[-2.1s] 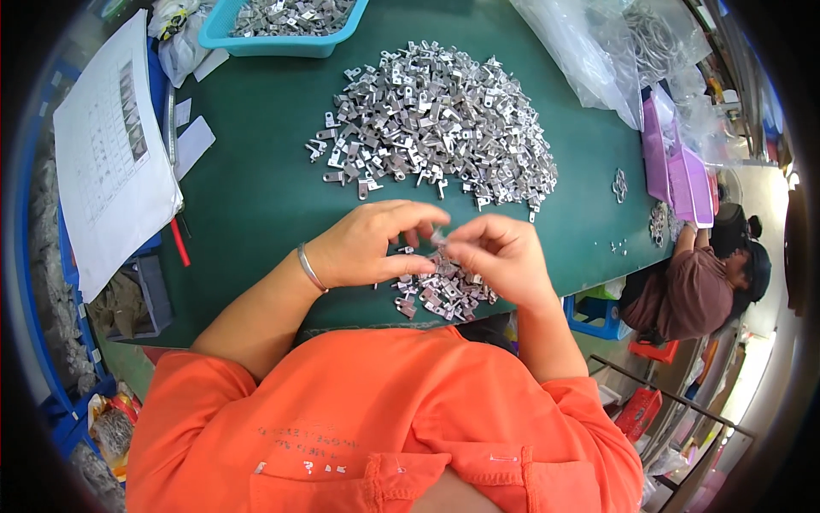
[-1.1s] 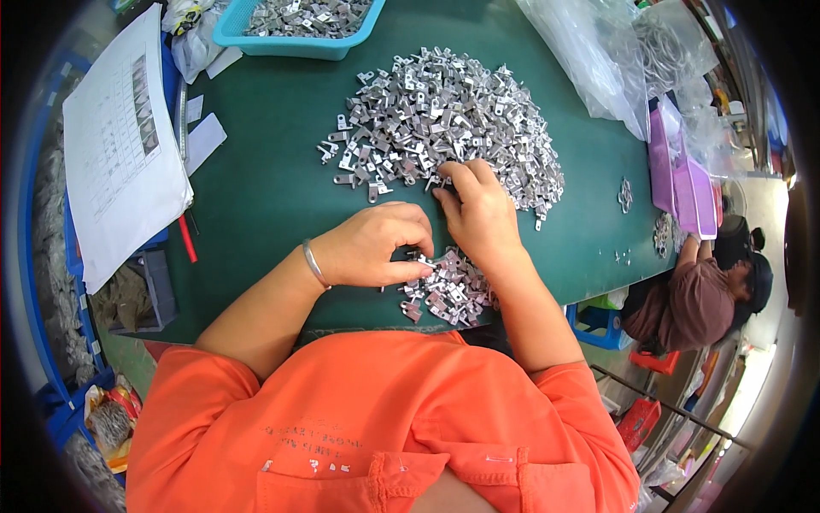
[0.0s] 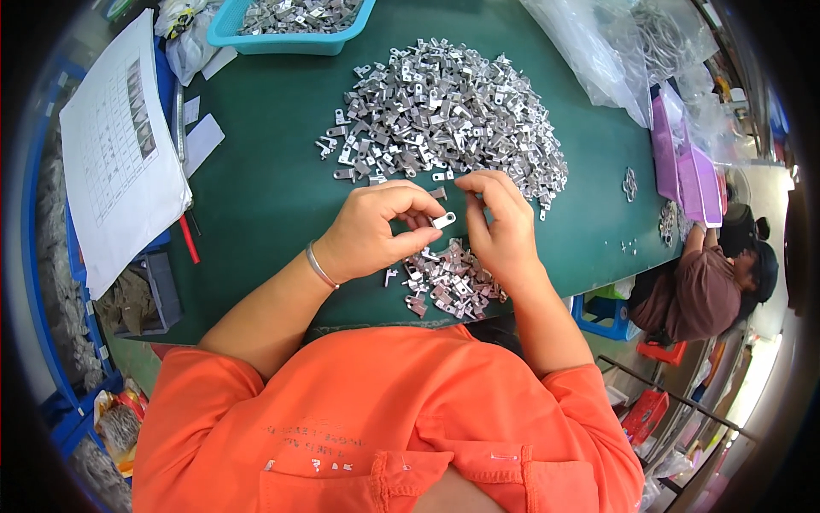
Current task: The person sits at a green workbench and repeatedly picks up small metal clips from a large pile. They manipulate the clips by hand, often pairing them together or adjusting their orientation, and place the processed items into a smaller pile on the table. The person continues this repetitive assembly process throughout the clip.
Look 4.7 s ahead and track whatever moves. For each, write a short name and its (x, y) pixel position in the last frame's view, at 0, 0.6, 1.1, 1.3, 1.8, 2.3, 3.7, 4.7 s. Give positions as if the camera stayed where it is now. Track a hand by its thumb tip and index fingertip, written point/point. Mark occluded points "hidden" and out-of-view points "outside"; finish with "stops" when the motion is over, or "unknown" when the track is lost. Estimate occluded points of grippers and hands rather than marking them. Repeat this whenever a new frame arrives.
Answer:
small metal clip: (438, 194) (447, 201) (456, 208) (465, 230) hidden hidden hidden hidden
small metal clip: hidden hidden hidden hidden (484, 184) (493, 221) hidden hidden
small metal clip: hidden hidden hidden hidden hidden (365, 180) (405, 260) hidden
small metal clip: hidden hidden hidden hidden hidden hidden (486, 205) (408, 227)
left hand: (432, 233)/(436, 216) (421, 236)/(423, 227) (392, 249)/(399, 244) (410, 259)/(416, 241) (399, 269)/(404, 260) (362, 189)/(364, 172) (389, 260)/(389, 254) (387, 212)/(402, 212)
right hand: (470, 201)/(465, 184) (447, 221)/(448, 214) (461, 216)/(453, 205) (462, 236)/(450, 228) (486, 193)/(494, 185) (495, 235)/(516, 205) (492, 214)/(497, 215) (490, 199)/(491, 190)

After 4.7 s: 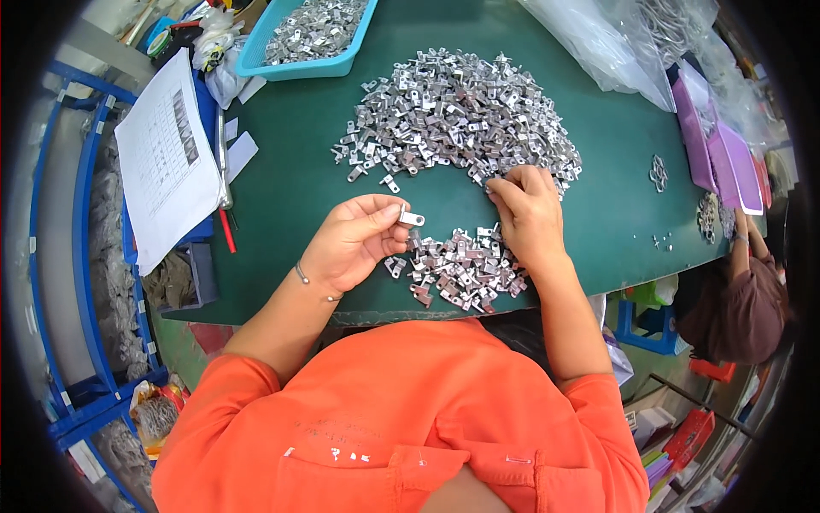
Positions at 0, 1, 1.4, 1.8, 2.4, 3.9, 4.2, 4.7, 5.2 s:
small metal clip: hidden (400, 202) (426, 208) (437, 224) hidden hidden hidden hidden hidden
small metal clip: hidden (479, 171) (463, 201) (453, 216) hidden hidden hidden hidden hidden
small metal clip: hidden hidden hidden hidden hidden hidden (501, 166) (477, 228) (456, 226)
left hand: (390, 206)/(405, 206) (394, 197)/(393, 192) (411, 219)/(411, 192) (426, 235)/(427, 209) (416, 218)/(419, 212) (421, 228)/(427, 228) (423, 249)/(428, 243) (464, 240)/(468, 216) (439, 231)/(442, 226)
right hand: (500, 193)/(497, 183) (481, 182)/(487, 173) (473, 203)/(473, 193) (469, 227)/(466, 221) (480, 175)/(485, 171) (505, 169)/(491, 162) (506, 165)/(501, 155) (490, 237)/(485, 227) (503, 193)/(499, 182)

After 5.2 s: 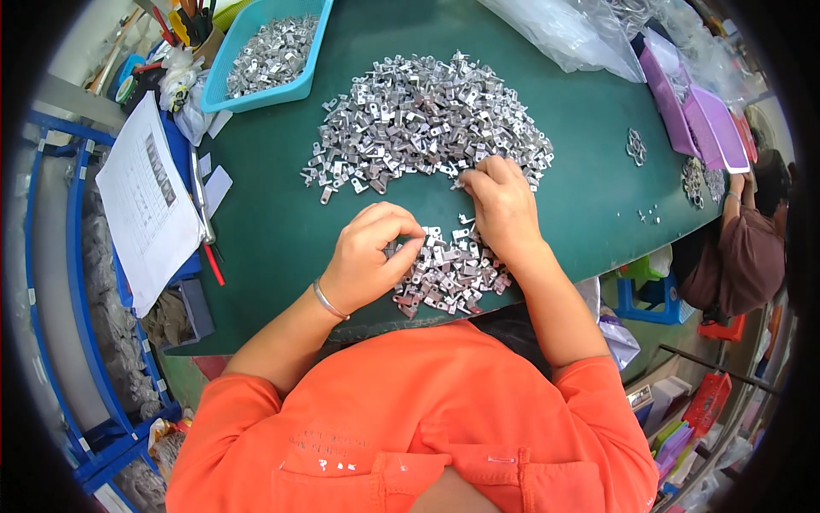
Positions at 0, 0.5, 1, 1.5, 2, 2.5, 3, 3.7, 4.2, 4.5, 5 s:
small metal clip: (459, 183) (479, 213) hidden hidden hidden hidden hidden hidden hidden hidden hidden
small metal clip: hidden hidden hidden (450, 178) (439, 245) hidden hidden hidden hidden hidden hidden
small metal clip: hidden hidden (469, 185) (464, 207) (466, 220) (479, 207) hidden hidden hidden hidden hidden
small metal clip: hidden hidden hidden hidden hidden hidden hidden hidden (445, 199) (461, 224) hidden
small metal clip: hidden hidden hidden hidden hidden hidden hidden (487, 185) (493, 205) (490, 224) hidden
left hand: (414, 240)/(416, 234) (468, 229)/(473, 203) (441, 203)/(448, 189) (442, 181)/(444, 174) (428, 240)/(437, 237) (420, 188)/(436, 183) (440, 184)/(447, 169) (437, 186)/(438, 177) (435, 188)/(437, 182) (451, 213)/(454, 201) (420, 187)/(428, 174)
right hand: (475, 191)/(469, 181) (491, 211)/(484, 213) (483, 188)/(484, 182) (469, 209)/(471, 201) (478, 224)/(476, 216) (494, 195)/(482, 200) (485, 196)/(487, 188) (491, 202)/(492, 192) (499, 203)/(495, 195) (495, 224)/(492, 213) (488, 191)/(486, 186)

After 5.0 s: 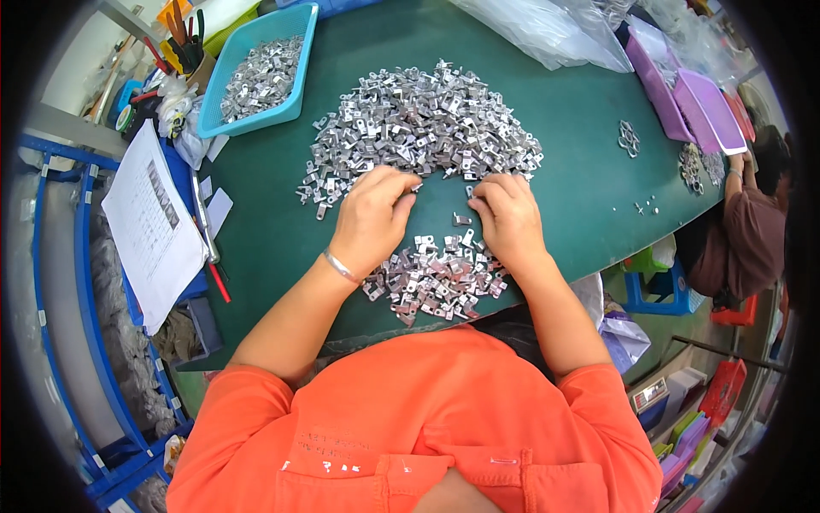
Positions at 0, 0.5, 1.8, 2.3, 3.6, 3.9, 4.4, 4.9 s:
small metal clip: (416, 187) (424, 204) hidden hidden hidden hidden hidden hidden
small metal clip: (470, 192) (480, 217) hidden hidden hidden hidden hidden hidden
small metal clip: hidden hidden hidden hidden (409, 182) (409, 239) hidden hidden
small metal clip: hidden hidden hidden (470, 170) (439, 173) (426, 240) hidden hidden
small metal clip: hidden hidden hidden hidden hidden hidden (415, 153) (420, 172)
left hand: (411, 198)/(417, 185) (426, 211)/(430, 194) (431, 254)/(436, 246) (418, 202)/(422, 194) (392, 189)/(398, 176) (399, 236)/(404, 227) (380, 191)/(369, 176) (368, 187)/(362, 175)
right hand: (479, 197)/(477, 192) (486, 216)/(480, 210) (471, 243)/(459, 236) (474, 174)/(473, 164) (450, 165)/(441, 162) (436, 225)/(434, 224) (416, 156)/(427, 153) (424, 175)/(422, 175)

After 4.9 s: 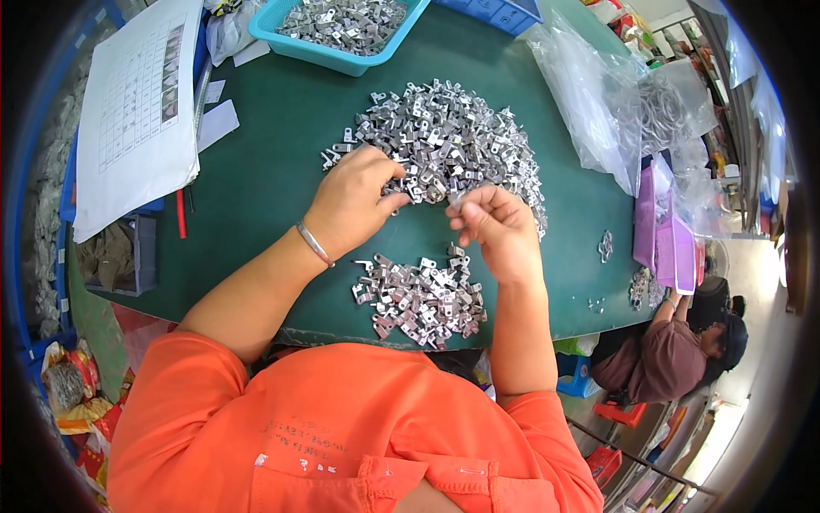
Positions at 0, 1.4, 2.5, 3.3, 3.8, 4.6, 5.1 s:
small metal clip: (395, 187) (422, 184) hidden hidden hidden hidden hidden
small metal clip: hidden hidden (438, 220) (416, 259) hidden hidden hidden
small metal clip: hidden hidden (401, 207) (395, 252) hidden hidden hidden
small metal clip: hidden hidden hidden hidden hidden (414, 187) (421, 204)
small metal clip: hidden hidden hidden hidden hidden (427, 202) (442, 214)
left hand: (395, 186)/(397, 172) (410, 178)/(415, 173) (390, 216)/(395, 206) (388, 248)/(396, 239) (390, 193)/(397, 173) (406, 178)/(411, 175) (408, 185)/(414, 189)
right hand: (461, 206)/(457, 205) (443, 202)/(448, 184) (443, 229)/(454, 225) (427, 259)/(426, 249) (422, 200)/(422, 186) (431, 208)/(436, 201) (445, 213)/(443, 214)

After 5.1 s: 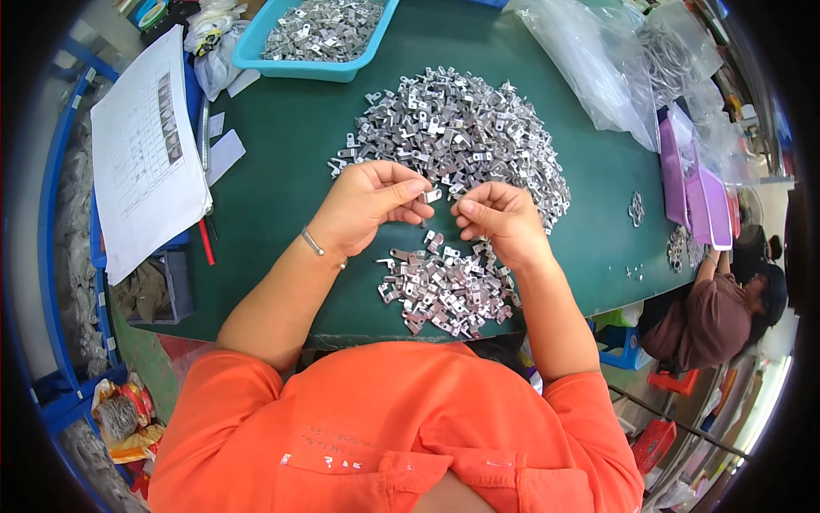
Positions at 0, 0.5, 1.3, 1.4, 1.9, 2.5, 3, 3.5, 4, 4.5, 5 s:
small metal clip: (433, 195) (424, 246) hidden hidden hidden hidden hidden hidden hidden hidden hidden
small metal clip: (457, 201) (432, 216) (456, 232) (455, 229) (459, 240) hidden hidden hidden hidden hidden hidden
small metal clip: hidden hidden hidden hidden hidden (433, 198) (445, 218) hidden hidden hidden hidden
small metal clip: hidden hidden hidden hidden hidden (451, 194) (480, 215) hidden hidden hidden hidden
small metal clip: hidden hidden hidden hidden hidden hidden hidden (415, 186) (426, 204) (415, 218) (408, 278)
left hand: (416, 179)/(424, 182) (414, 243)/(420, 241) (451, 245)/(456, 222) (447, 238)/(451, 222) (445, 238)/(447, 235) (429, 204)/(431, 192) (432, 200)/(436, 196) (409, 201)/(414, 185) (417, 209)/(418, 204) (400, 226)/(407, 217) (399, 277)/(406, 269)
right hand: (461, 201)/(459, 201) (442, 221)/(439, 215) (470, 235)/(475, 232) (467, 233)/(475, 226) (463, 246)/(462, 232) (466, 193)/(462, 186) (492, 213)/(485, 209) (453, 202)/(460, 205) (455, 223)/(456, 216) (454, 215)/(452, 210) (465, 236)/(452, 226)

